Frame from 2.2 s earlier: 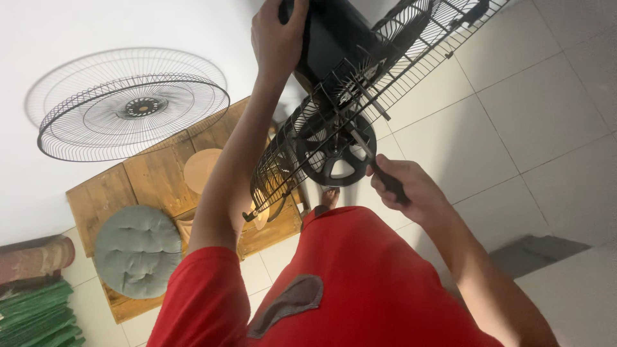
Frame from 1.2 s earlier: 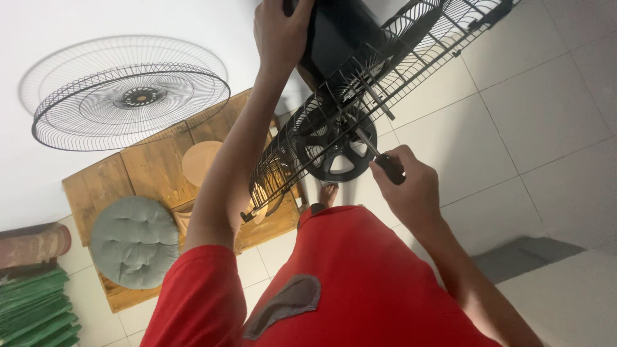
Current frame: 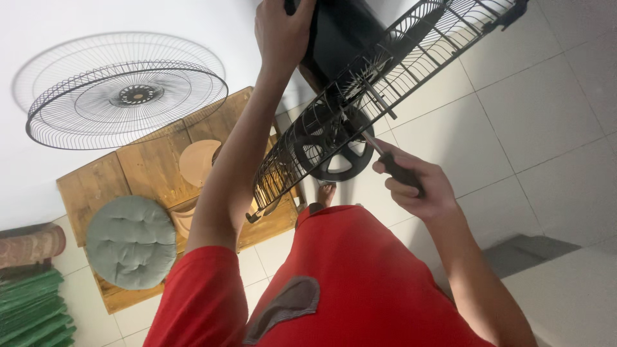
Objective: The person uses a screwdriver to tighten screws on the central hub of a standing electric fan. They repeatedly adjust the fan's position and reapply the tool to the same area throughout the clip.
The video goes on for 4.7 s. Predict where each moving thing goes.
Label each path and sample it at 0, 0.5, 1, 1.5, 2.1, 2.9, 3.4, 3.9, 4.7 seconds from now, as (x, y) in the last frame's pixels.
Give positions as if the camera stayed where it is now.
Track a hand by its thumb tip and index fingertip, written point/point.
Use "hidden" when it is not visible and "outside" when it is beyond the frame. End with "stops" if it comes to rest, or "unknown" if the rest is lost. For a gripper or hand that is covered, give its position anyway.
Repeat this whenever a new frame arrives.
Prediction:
black-handled screwdriver: (386, 159) (384, 161) (384, 157) (382, 155) (384, 156) (379, 176) (383, 193) (387, 208) (273, 245)
black standing fan with rear grille: (357, 82) (358, 83) (359, 83) (360, 83) (360, 82) (364, 81) (367, 82) (347, 108) (322, 141)
right hand: (396, 156)/(370, 141) (396, 160)/(383, 142) (381, 165)/(387, 146) (388, 159)/(379, 167) (391, 156)/(382, 162) (355, 147)/(352, 130) (351, 117)/(348, 113) (370, 159)/(366, 168) (250, 220)/(251, 227)

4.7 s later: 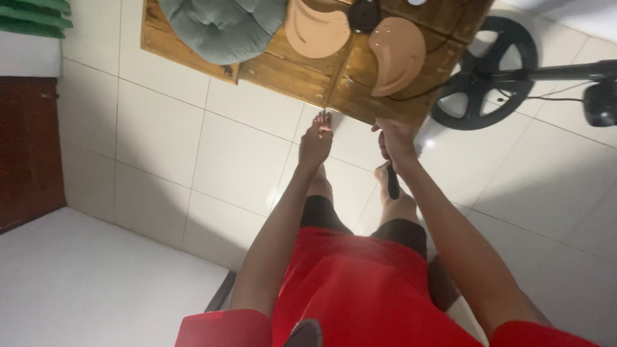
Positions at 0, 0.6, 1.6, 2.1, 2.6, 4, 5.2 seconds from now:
black-handled screwdriver: (391, 173) (402, 115) (398, 116) (381, 130) outside outside outside
black standing fan with rear grille: (540, 73) (540, 73) (540, 73) (540, 73) (540, 73) (540, 73) outside
small metal screw: hidden (358, 103) (355, 99) (360, 70) hidden hidden hidden
left hand: (329, 132)/(328, 127) (327, 142)/(328, 139) (337, 139)/(337, 135) (350, 141)/(348, 140) (468, 114)/(459, 111) (485, 182)/(478, 176) unknown
right hand: (380, 123)/(376, 132) (367, 110)/(363, 103) (360, 105)/(362, 99) (360, 132)/(367, 145) outside outside outside

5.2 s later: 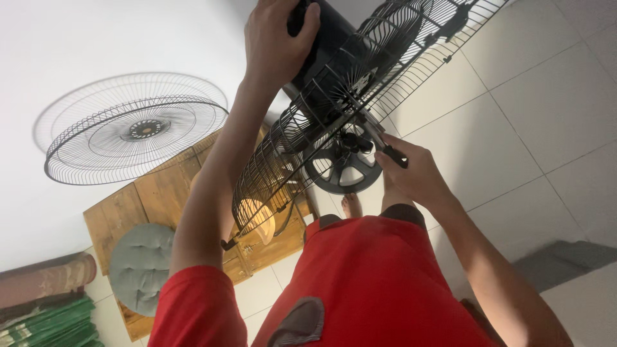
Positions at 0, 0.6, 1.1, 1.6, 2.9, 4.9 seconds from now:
left hand: (315, 9)/(304, 3) (315, 6)/outside (314, 6)/outside (314, 6)/outside (317, 1)/(307, 5) (314, 10)/(300, 16)

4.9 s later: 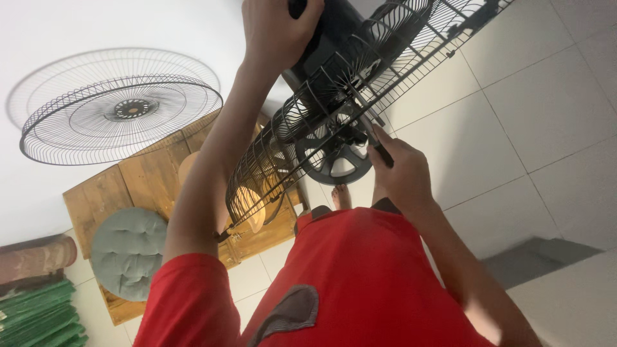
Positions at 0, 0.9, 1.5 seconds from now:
right hand: (368, 149)/(374, 124) (373, 144)/(373, 125) (384, 140)/(359, 135)

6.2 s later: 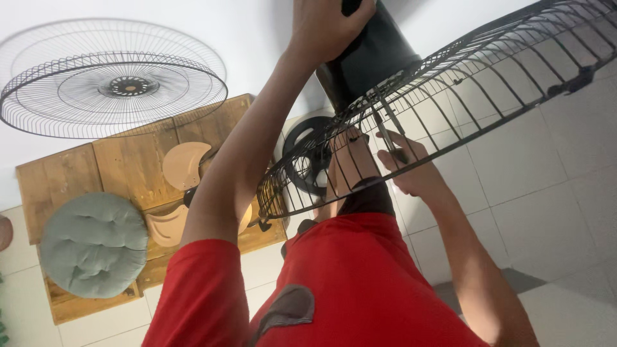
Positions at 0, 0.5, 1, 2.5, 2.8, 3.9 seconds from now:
black-handled screwdriver: (392, 148) (399, 156) (394, 148) (374, 139) (365, 126) (372, 134)
black standing fan with rear grille: hidden hidden (377, 89) (393, 42) (397, 50) (379, 65)
right hand: (384, 153)/(381, 140) (399, 153)/(378, 135) (393, 152)/(394, 129) (370, 130)/(360, 123) (363, 133)/(363, 108) (377, 126)/(359, 129)

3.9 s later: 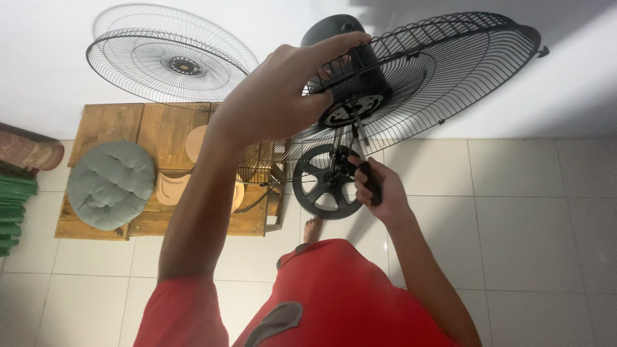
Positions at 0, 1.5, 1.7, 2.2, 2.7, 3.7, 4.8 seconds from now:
left hand: (322, 97)/(369, 29) (336, 63)/(384, 13) (337, 64)/(385, 15) (342, 67)/(392, 18) (335, 67)/(386, 14) (338, 63)/(388, 16) (349, 56)/(368, 33)
right hand: (369, 161)/(354, 158) (367, 167)/(358, 180) (360, 170)/(354, 179) (369, 173)/(357, 177) (379, 171)/(362, 166) (370, 169)/(357, 170) (367, 168)/(361, 160)

